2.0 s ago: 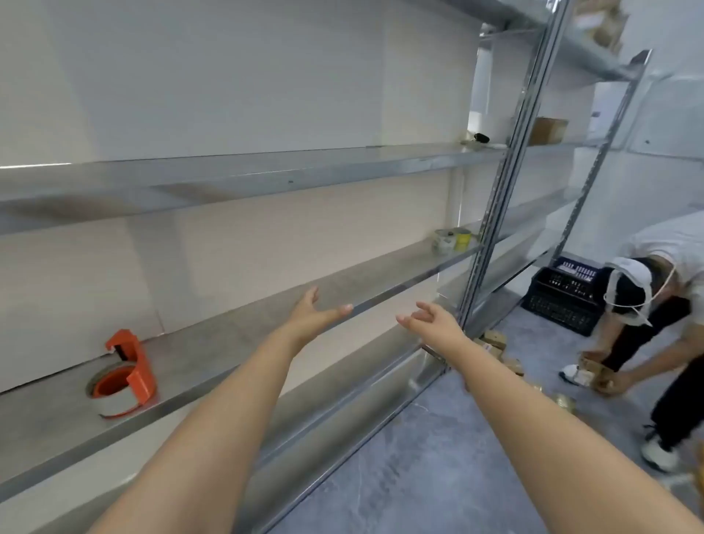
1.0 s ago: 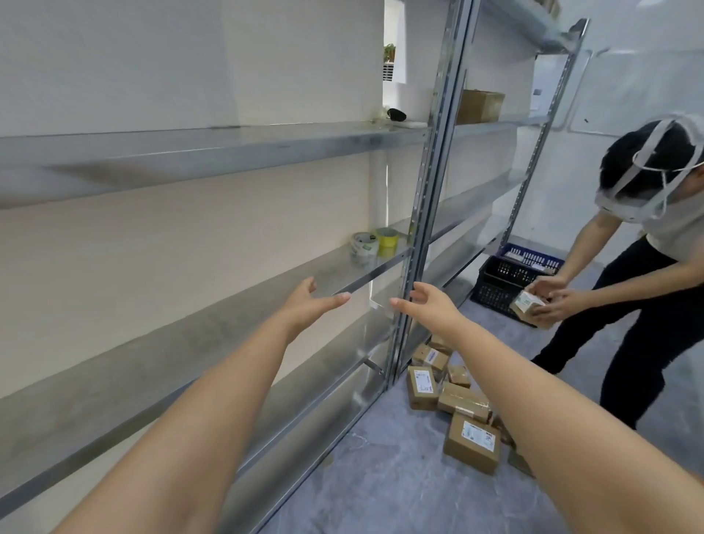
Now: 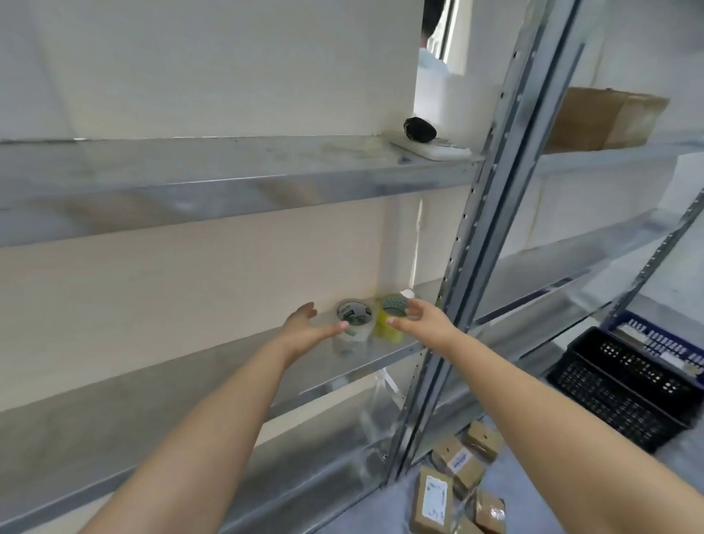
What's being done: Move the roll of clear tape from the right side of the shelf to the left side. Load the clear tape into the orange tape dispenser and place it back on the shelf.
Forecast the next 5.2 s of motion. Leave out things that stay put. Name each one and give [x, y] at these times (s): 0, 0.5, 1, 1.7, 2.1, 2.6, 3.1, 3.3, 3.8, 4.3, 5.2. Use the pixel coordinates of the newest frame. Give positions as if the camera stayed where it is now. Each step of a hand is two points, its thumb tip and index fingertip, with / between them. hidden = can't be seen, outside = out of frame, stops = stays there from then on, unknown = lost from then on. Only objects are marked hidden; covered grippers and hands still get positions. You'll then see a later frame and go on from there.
clear tape roll with green label: [354, 318] [354, 318] [353, 319] [247, 320] [123, 368] outside outside outside outside outside outside
left hand: [346, 322]/[312, 303] [349, 335]/[311, 318] [371, 326]/[343, 315] [265, 337]/[228, 324] [149, 391]/[83, 386] outside outside unknown
right hand: [384, 316]/[405, 297] [366, 338]/[373, 319] [355, 337]/[364, 313] [255, 343]/[262, 309] [126, 403]/[138, 354] outside outside outside outside outside outside

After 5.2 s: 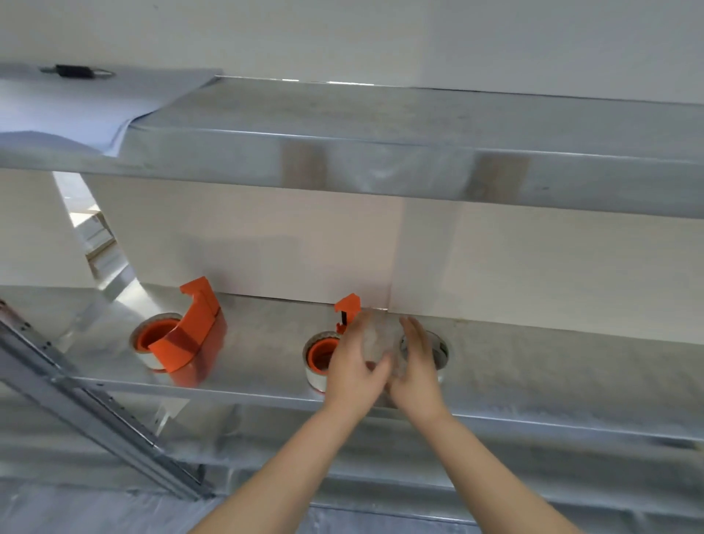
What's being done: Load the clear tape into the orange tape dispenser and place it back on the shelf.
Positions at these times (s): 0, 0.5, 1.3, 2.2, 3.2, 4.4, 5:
clear tape roll with green label: [432, 355] [432, 355] [432, 355] [432, 355] [424, 354] [396, 309] [403, 329]
orange tape dispenser: [337, 335] [346, 336] [348, 311] [376, 297] [396, 288] [395, 277] [397, 284]
nearly empty whitish tape roll: [319, 361] [327, 361] [320, 338] [477, 292] [540, 374] stops
left hand: [388, 351]/[370, 311] [325, 357]/[326, 355] [323, 316]/[333, 315] [338, 311]/[347, 309] [363, 307]/[376, 307] [421, 313]/[401, 297] [427, 348]/[403, 324]
right hand: [376, 364]/[399, 322] [335, 364]/[337, 343] [329, 340]/[338, 327] [464, 314]/[467, 310] [418, 392]/[412, 363] [394, 344]/[413, 319] [395, 274]/[387, 277]

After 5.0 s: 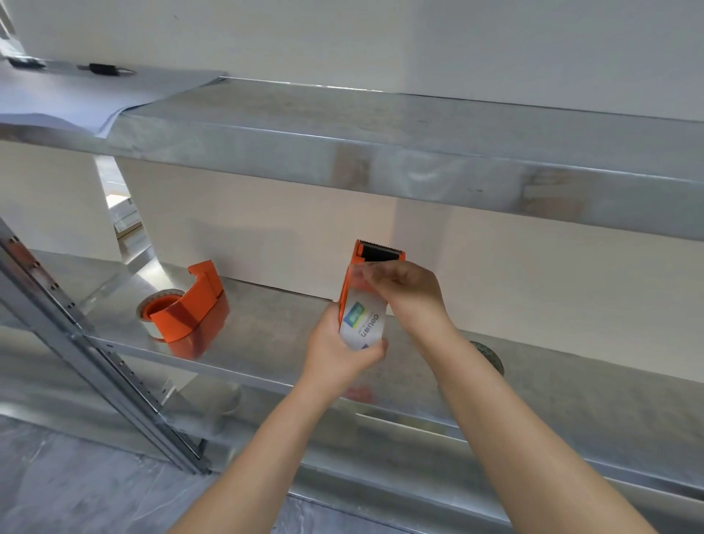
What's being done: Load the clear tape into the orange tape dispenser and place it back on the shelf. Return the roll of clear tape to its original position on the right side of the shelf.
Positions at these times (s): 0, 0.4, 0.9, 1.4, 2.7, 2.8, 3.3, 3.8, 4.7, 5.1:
clear tape roll with green label: [362, 320] [353, 309] [352, 325] [350, 339] [369, 343] [369, 347] [365, 355] [373, 349] [373, 349] hidden
orange tape dispenser: [368, 280] [369, 284] [373, 297] [371, 291] [384, 321] [384, 326] [379, 337] [372, 335] stops
nearly empty whitish tape roll: [489, 358] [489, 358] [489, 358] [489, 358] [489, 358] [489, 358] [489, 358] [485, 365] [656, 417] outside
left hand: [387, 343]/[368, 318] [382, 331]/[361, 310] [376, 355]/[359, 319] [370, 372]/[353, 334] [347, 323]/[354, 340] [348, 328]/[356, 347] [348, 347]/[344, 356] [482, 388]/[439, 319] [622, 446]/[629, 410] outside
right hand: [365, 269]/[358, 272] [377, 236]/[379, 246] [395, 221]/[397, 231] [381, 287]/[378, 287] [396, 331]/[393, 326] [396, 336]/[393, 331] [397, 340]/[392, 333] [496, 356]/[523, 351] [607, 431]/[670, 421] outside

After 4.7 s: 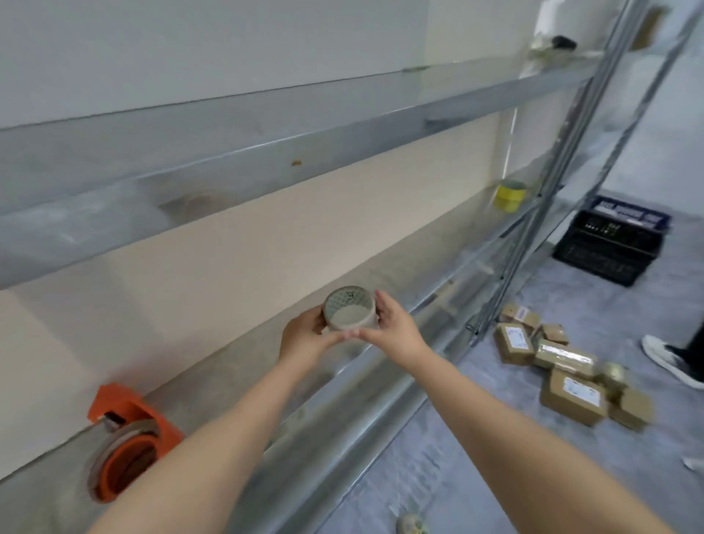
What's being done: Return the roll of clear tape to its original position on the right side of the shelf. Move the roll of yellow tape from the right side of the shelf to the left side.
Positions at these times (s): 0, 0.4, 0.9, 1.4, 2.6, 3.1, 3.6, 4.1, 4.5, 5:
nearly empty whitish tape roll: [350, 312] [474, 271] [534, 226] [516, 198] [493, 203] stops
yellow tape roll: [510, 193] [510, 193] [510, 193] [510, 193] [510, 193] [511, 192] [505, 176] [479, 177] [467, 196] [452, 248]
left hand: [360, 336]/[349, 310] [478, 294]/[452, 268] [531, 244]/[511, 224] [522, 209]/[502, 200] [525, 194]/[489, 175] [528, 187]/[500, 179] [522, 175]/[510, 166] [504, 175]/[477, 167] [491, 199]/[462, 193] [483, 250]/[448, 249]
right hand: [350, 334]/[371, 295] [473, 294]/[486, 267] [531, 244]/[542, 223] [517, 210]/[522, 196] [517, 194]/[506, 179] [519, 193]/[520, 174] [516, 179]/[512, 169] [498, 183]/[485, 167] [494, 202]/[476, 184] [486, 257]/[453, 231]

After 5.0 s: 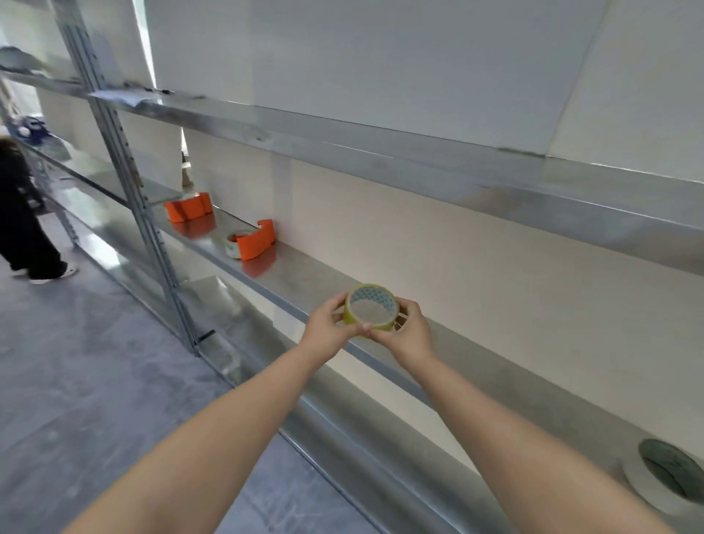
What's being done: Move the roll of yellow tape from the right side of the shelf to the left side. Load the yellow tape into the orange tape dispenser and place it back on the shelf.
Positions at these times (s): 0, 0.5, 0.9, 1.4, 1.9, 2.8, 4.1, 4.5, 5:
yellow tape roll: [372, 308] [228, 283] [180, 266] [170, 223] [163, 214] [183, 212] [176, 206] stops
second orange tape dispenser: [188, 208] [188, 208] [188, 208] [188, 208] [188, 208] [188, 208] [188, 185] [177, 175] [175, 179]
second nearly empty whitish tape roll: hidden hidden hidden [172, 208] [172, 208] [172, 208] [158, 183] [143, 167] [133, 164]
left hand: [369, 327]/[354, 295] [227, 296]/[212, 278] [173, 269]/[165, 265] [164, 227]/[156, 221] [157, 216]/[156, 210] [187, 220]/[195, 217] [166, 185]/[167, 187] [163, 169]/[173, 173] [157, 168]/[161, 173]
right hand: [358, 329]/[388, 301] [217, 299]/[248, 274] [177, 284]/[201, 258] [169, 240]/[187, 219] [161, 228]/[183, 215] [179, 219]/[192, 210] [172, 189]/[183, 185] [150, 175]/[159, 174] [149, 182]/[153, 182]

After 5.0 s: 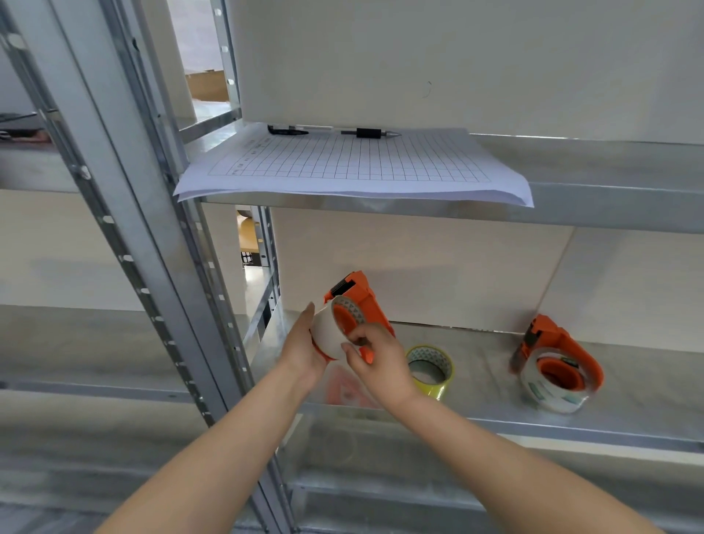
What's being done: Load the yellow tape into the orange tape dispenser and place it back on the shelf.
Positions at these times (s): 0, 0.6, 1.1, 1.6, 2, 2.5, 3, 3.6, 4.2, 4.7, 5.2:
yellow tape roll: [428, 371] [428, 371] [428, 371] [425, 365] [414, 317] [344, 302] [350, 299] [344, 308] [338, 311] [346, 314] [346, 350]
second orange tape dispenser: [356, 308] [334, 308] [318, 287] [327, 289] [337, 297] [353, 274] [368, 272] [374, 280] [360, 284] [361, 294] [378, 335]
second nearly empty whitish tape roll: [336, 327] [368, 307] [361, 362] [360, 372] [360, 372] [360, 372] [360, 372] [360, 372] [360, 372] [360, 372] hidden
left hand: [314, 303]/[341, 311] [300, 308]/[319, 304] [279, 287]/[294, 282] [287, 287]/[299, 280] [300, 289]/[315, 284] [358, 291]/[345, 286] [365, 312]/[351, 293] [372, 320]/[355, 306] [359, 327]/[347, 313] [364, 334]/[353, 320] [367, 372]/[355, 354]
right hand: [343, 345]/[349, 340] [372, 328]/[376, 325] [366, 378]/[369, 373] [396, 376]/[403, 360] [411, 332]/[415, 328] [354, 338]/[358, 328] [366, 301]/[349, 305] [360, 285]/[348, 283] [345, 308]/[337, 291] [351, 290]/[359, 296] [392, 244]/[395, 254]

